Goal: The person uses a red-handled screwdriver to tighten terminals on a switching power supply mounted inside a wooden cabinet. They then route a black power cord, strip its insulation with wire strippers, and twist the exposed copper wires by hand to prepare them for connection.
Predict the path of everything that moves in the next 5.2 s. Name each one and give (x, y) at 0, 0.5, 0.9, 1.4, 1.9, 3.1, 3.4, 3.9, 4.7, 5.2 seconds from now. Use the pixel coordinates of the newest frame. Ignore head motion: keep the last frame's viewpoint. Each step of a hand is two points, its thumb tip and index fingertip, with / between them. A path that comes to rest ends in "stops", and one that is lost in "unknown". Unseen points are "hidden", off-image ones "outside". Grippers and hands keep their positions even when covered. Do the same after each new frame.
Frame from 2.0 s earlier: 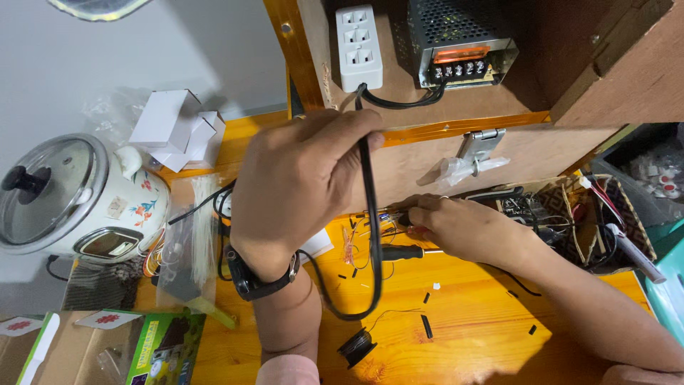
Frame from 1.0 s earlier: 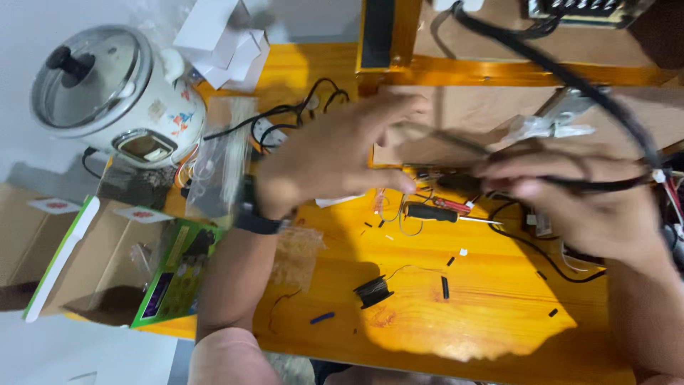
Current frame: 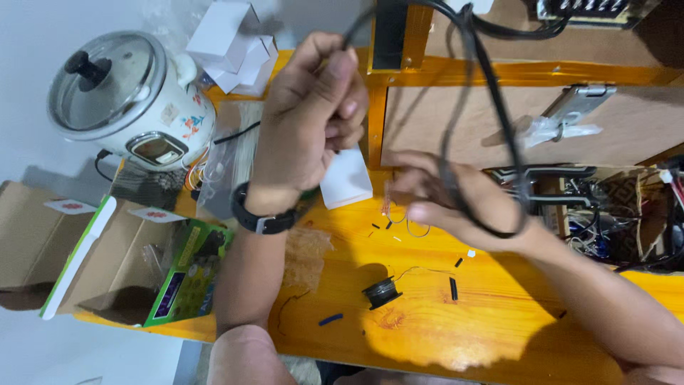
black power cord: (502, 118) (365, 209) (432, 155) (457, 189) (436, 209) (508, 162) (512, 160) (505, 182) (488, 171) (469, 173)
white two-pin plug: (306, 170) (306, 170) (306, 170) (304, 174) (302, 177) (483, 94) (478, 115) (481, 119) (465, 91) (443, 95)
black and grey cutting pliers: (540, 184) (540, 184) (540, 184) (540, 184) (540, 184) (540, 184) (540, 184) (526, 181) (512, 178) (547, 173)
left hand: (339, 64)/(351, 73) (252, 40)/(287, 71) (253, 36)/(279, 39) (341, 129)/(351, 124) (309, 172)/(293, 155) (440, 84)/(470, 78) (466, 88)/(494, 91) (501, 126)/(504, 115) (484, 98)/(492, 78) (481, 101)/(490, 75)
right hand: (406, 212)/(394, 163) (384, 187)/(388, 181) (540, 204)/(533, 187) (549, 168)/(548, 152) (504, 202)/(509, 185) (565, 153)/(548, 156) (527, 161)/(528, 165) (510, 161)/(509, 158) (526, 202)/(527, 170) (576, 206)/(587, 182)

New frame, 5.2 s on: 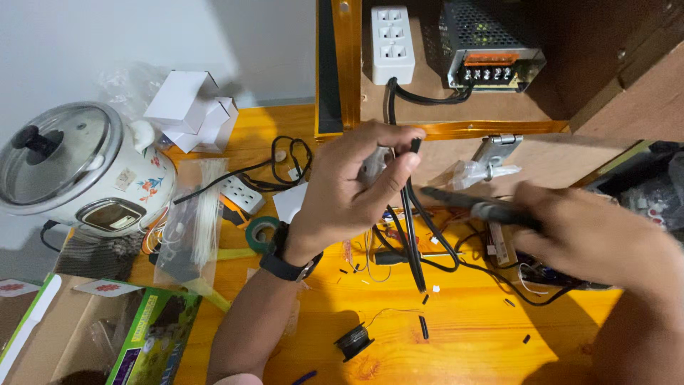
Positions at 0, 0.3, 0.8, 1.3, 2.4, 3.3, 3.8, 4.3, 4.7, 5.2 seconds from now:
black power cord: (410, 219) (414, 218) (424, 218) (426, 213) (414, 213) (389, 192) (457, 204) (449, 212) (447, 237) (436, 244)
black cord offcut: hidden hidden hidden hidden hidden (363, 130) (410, 287) (417, 305) stops
white two-pin plug: (374, 164) (384, 166) (387, 176) (389, 178) hidden (344, 164) (416, 151) (442, 136) (432, 175) (434, 177)
black and grey cutting pliers: (486, 209) (524, 179) (499, 171) (496, 182) (477, 202) (529, 187) (599, 159) (513, 206) (473, 233) (457, 229)
left hand: (411, 160)/(416, 140) (429, 164)/(425, 148) (435, 174)/(425, 159) (438, 176)/(422, 164) (420, 168)/(411, 161) (343, 116)/(347, 114) (458, 172)/(451, 124) (455, 166)/(444, 106) (441, 205)/(445, 153) (457, 221)/(441, 156)
right hand: (513, 235)/(519, 214) (515, 222)/(534, 191) (517, 214)/(506, 180) (516, 223)/(499, 185) (472, 240)/(495, 239) (525, 226)/(539, 214) (567, 211)/(574, 197) (519, 245)/(525, 216) (485, 268)/(473, 232) (462, 255)/(461, 219)

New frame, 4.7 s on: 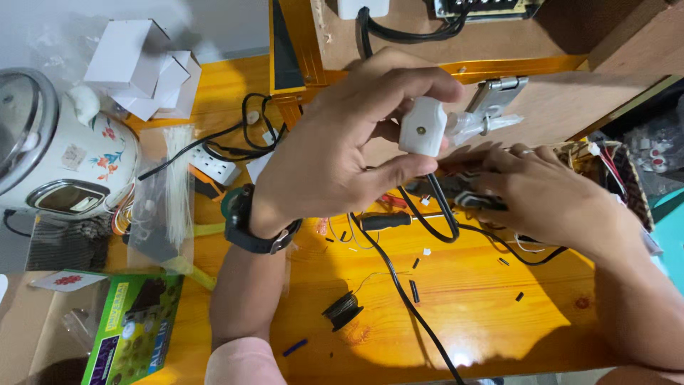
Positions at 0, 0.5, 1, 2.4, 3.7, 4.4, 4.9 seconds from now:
black power cord: (444, 205) (431, 213) (446, 195) (451, 189) (496, 152) (508, 153) (502, 144)
white two-pin plug: (423, 127) (426, 130) (447, 124) (426, 95) (479, 68) (479, 72) (483, 68)
black and grey cutting pliers: (472, 187) (455, 184) (496, 171) stops
black and orange screwdriver: (393, 220) (393, 220) (393, 223) (415, 207) outside hidden outside
left hand: (435, 165)/(440, 95) (456, 184)/(434, 100) (448, 153)/(459, 95) (446, 126)/(446, 58) (486, 104)/(489, 27) (477, 102)/(500, 24) (482, 87)/(499, 26)
right hand: (483, 223)/(471, 184) (459, 209)/(458, 170) (391, 192)/(385, 172) (418, 216)/(400, 190) (682, 28)/outside (636, 61)/outside (655, 53)/outside

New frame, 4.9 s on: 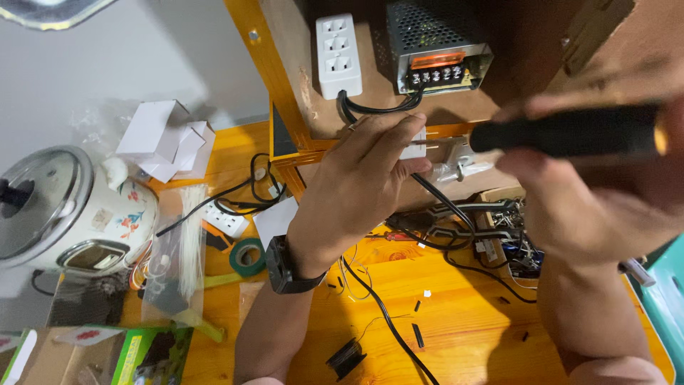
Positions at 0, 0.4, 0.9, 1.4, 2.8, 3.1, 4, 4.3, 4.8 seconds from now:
black power cord: (444, 200) (451, 199) (426, 204) stops
white two-pin plug: (415, 145) (430, 116) (416, 116) (421, 114) (415, 112) (420, 106) (413, 112) (408, 116) (410, 118)
black and orange screwdriver: (556, 134) (516, 7) (457, 6) (459, 6) outside outside outside outside outside
left hand: (419, 158)/(418, 118) (442, 132)/(420, 120) (431, 134)/(405, 110) (418, 126)/(407, 116) (420, 125)/(405, 93) (417, 122)/(418, 110) (426, 129)/(408, 91) (423, 130)/(403, 91) (426, 135)/(397, 93)
right hand: (513, 137)/(556, 105) (496, 40)/outside (444, 21)/(465, 3) outside outside (384, 11)/outside (420, 61)/(423, 27) (425, 63)/(423, 31) (422, 70)/(422, 37)

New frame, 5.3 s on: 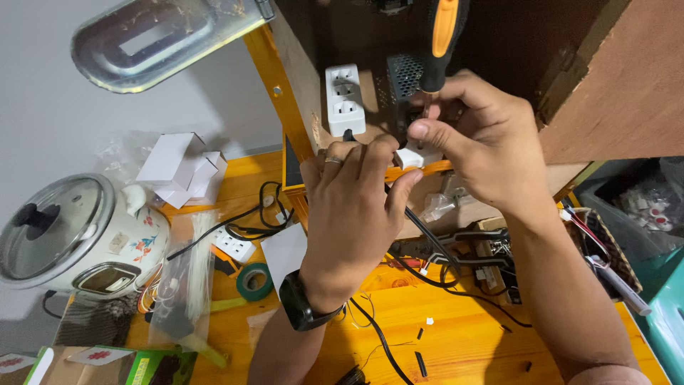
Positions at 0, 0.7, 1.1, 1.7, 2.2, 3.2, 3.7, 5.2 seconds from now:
white two-pin plug: (413, 156) (411, 158) (406, 157) (410, 157) (397, 162) (281, 259) (294, 269) (286, 274)
black and orange screwdriver: (439, 48) (449, 35) (458, 43) (505, 39) (530, 107) (335, 315) (321, 310) (321, 309)
left hand: (421, 174)/(394, 144) (418, 178)/(390, 163) (411, 166)/(397, 143) (400, 169)/(392, 146) (387, 177)/(376, 163) (278, 271)/(262, 268) (290, 278)/(279, 273) (280, 287)/(281, 273)
right hand: (414, 128)/(416, 100) (433, 118)/(418, 103) (432, 119)/(420, 112) (441, 110)/(436, 98) (464, 125)/(461, 129) (355, 314)/(347, 300) (340, 298)/(328, 280) (301, 271)/(299, 257)

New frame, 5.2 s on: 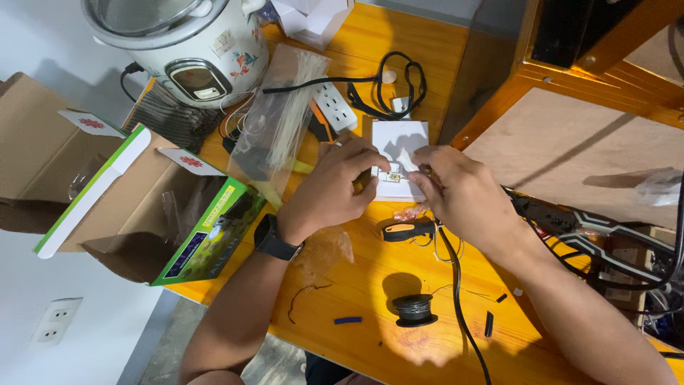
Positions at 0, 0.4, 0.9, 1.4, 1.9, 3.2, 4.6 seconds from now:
white plug cover half: (407, 161) (404, 168) (403, 172) (401, 169) (399, 166) (382, 139) (392, 151)
left hand: (376, 184)/(385, 170) (389, 181)/(386, 173) (392, 180)/(396, 164) (392, 169)/(392, 162) (395, 167)/(397, 154) (372, 145)/(371, 134) (390, 197)/(396, 176)
right hand: (414, 180)/(420, 162) (417, 185)/(416, 168) (422, 179)/(420, 169) (422, 177)/(421, 164) (419, 175)/(424, 164) (425, 176)/(423, 170) (425, 190)/(415, 184)

